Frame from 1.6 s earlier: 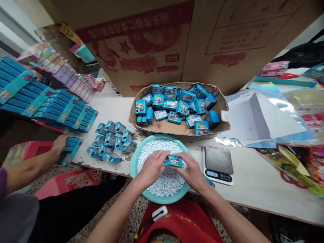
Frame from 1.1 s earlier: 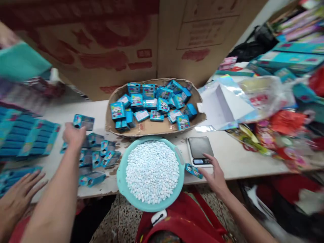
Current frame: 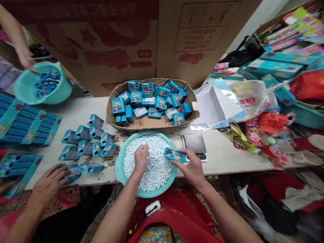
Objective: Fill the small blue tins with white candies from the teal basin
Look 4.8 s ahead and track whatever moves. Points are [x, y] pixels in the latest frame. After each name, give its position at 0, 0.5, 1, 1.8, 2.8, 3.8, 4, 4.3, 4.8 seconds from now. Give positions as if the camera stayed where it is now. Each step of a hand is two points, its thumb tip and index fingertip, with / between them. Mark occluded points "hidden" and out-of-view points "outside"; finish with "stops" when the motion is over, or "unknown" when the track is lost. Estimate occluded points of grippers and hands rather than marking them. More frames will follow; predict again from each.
small blue tin: [175, 155] [159, 157] [202, 143] stops
small blue tin: hidden hidden hidden [173, 151] [173, 156] [159, 154] [158, 154] [158, 154] [169, 151]
left hand: [148, 145]/[148, 152] [139, 139]/[145, 150] [148, 127]/[146, 123] [162, 142]/[160, 140] [147, 145]/[148, 148] [141, 139]/[145, 143] [141, 139]/[144, 142] [142, 139]/[147, 141] [155, 140]/[153, 138]
right hand: [173, 159]/[177, 152] [159, 161]/[160, 155] [203, 143]/[208, 139] [182, 152]/[181, 142] [174, 161]/[174, 152] [156, 159]/[157, 150] [156, 159]/[157, 150] [156, 158]/[157, 148] [170, 156]/[172, 146]

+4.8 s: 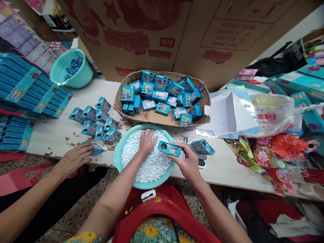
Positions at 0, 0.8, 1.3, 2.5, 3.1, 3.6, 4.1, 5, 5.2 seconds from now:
small blue tin: [203, 147] [203, 147] [203, 147] [203, 147] [203, 147] [186, 146] [172, 144] [203, 147] [203, 148]
small blue tin: [170, 149] [158, 152] [159, 148] [193, 164] [184, 165] stops
left hand: [157, 135]/[156, 133] [145, 136]/[146, 139] [147, 128]/[148, 135] [156, 135]/[154, 138] [156, 143]/[153, 140] [156, 133]/[163, 134] [154, 136]/[157, 136] [155, 141]/[157, 137] [153, 138]/[156, 138]
right hand: [170, 155]/[175, 145] [157, 156]/[160, 148] [157, 152]/[161, 145] [194, 171]/[199, 163] [200, 163]/[215, 158] [192, 150]/[192, 143] [176, 149]/[175, 142] [210, 153]/[217, 147] [228, 157]/[227, 154]

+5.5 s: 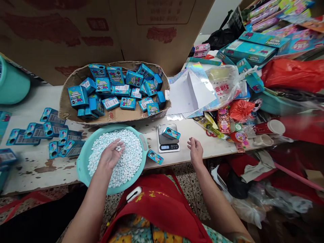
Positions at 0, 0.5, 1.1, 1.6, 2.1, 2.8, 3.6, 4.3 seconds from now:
small blue tin: [171, 134] [171, 134] [161, 132] [7, 166] [36, 160] stops
small blue tin: [155, 157] [155, 157] [155, 157] [154, 160] [166, 144] [168, 133] [169, 133] [121, 152]
left hand: [118, 144]/[119, 139] [119, 145]/[119, 142] [127, 147]/[125, 133] [20, 168]/outside [58, 154]/[49, 151] unknown
right hand: [193, 140]/[191, 139] [191, 140]/[188, 139] [156, 138]/[161, 130] [152, 161]/[160, 144] [162, 147]/[166, 141] [184, 141]/[187, 136] [171, 137]/[176, 131] [116, 158]/[118, 148]

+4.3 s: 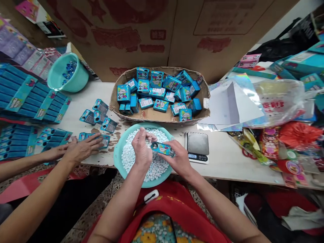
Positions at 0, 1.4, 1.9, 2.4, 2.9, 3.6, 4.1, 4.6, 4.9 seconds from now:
small blue tin: [162, 148] [205, 141] stops
small blue tin: [124, 93] [130, 93] [172, 147] [190, 155] [184, 171] [187, 168] [180, 169] [182, 169] [193, 173]
left hand: [144, 127]/[150, 137] [135, 99]/[131, 83] [162, 150]/[166, 138] [148, 152]/[142, 142] [157, 146]/[150, 140] [149, 142]/[147, 143] [150, 142]/[147, 142] [139, 137]/[143, 138] [145, 136]/[148, 138]
right hand: [160, 154]/[162, 144] [212, 150]/[233, 145] [180, 147]/[173, 144] [196, 157]/[193, 152] [190, 167]/[188, 168] [184, 175]/[191, 162] [182, 162]/[184, 154] [184, 179]/[181, 160] [190, 177]/[191, 167]

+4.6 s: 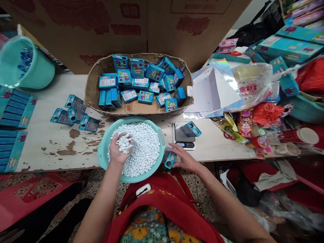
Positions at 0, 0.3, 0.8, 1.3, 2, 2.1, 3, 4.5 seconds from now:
small blue tin: [170, 159] [179, 162] [148, 151] [146, 157] [134, 163] [136, 163] [147, 150] [140, 144]
left hand: [121, 134]/[127, 134] [129, 132]/[132, 134] [123, 133]/[127, 138] [122, 143]/[126, 146] [107, 149]/[115, 149] [105, 143]/[114, 143] [125, 137]/[128, 141] [118, 128]/[122, 131]
right hand: [172, 169]/[168, 150] [176, 166]/[177, 156] [143, 158]/[146, 147] [145, 163]/[145, 153] [130, 169]/[133, 157] [134, 170]/[139, 157] [144, 156]/[147, 146] [136, 150]/[138, 141]

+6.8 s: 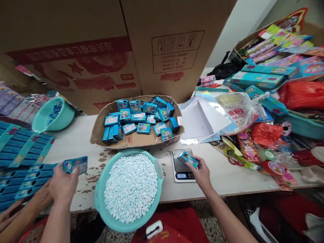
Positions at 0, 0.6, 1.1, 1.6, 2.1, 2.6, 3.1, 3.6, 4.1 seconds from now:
small blue tin: [167, 134] [167, 135] [164, 135] [163, 144] [143, 185] [170, 186] [158, 184] [142, 183] [136, 185]
right hand: [189, 162]/[194, 156] [164, 135]/[163, 128] [165, 136]/[165, 130] [166, 142]/[164, 134] [157, 187]/[147, 184] [168, 188]/[171, 179] [153, 186]/[158, 177] [137, 192]/[139, 182] [130, 194]/[131, 184]

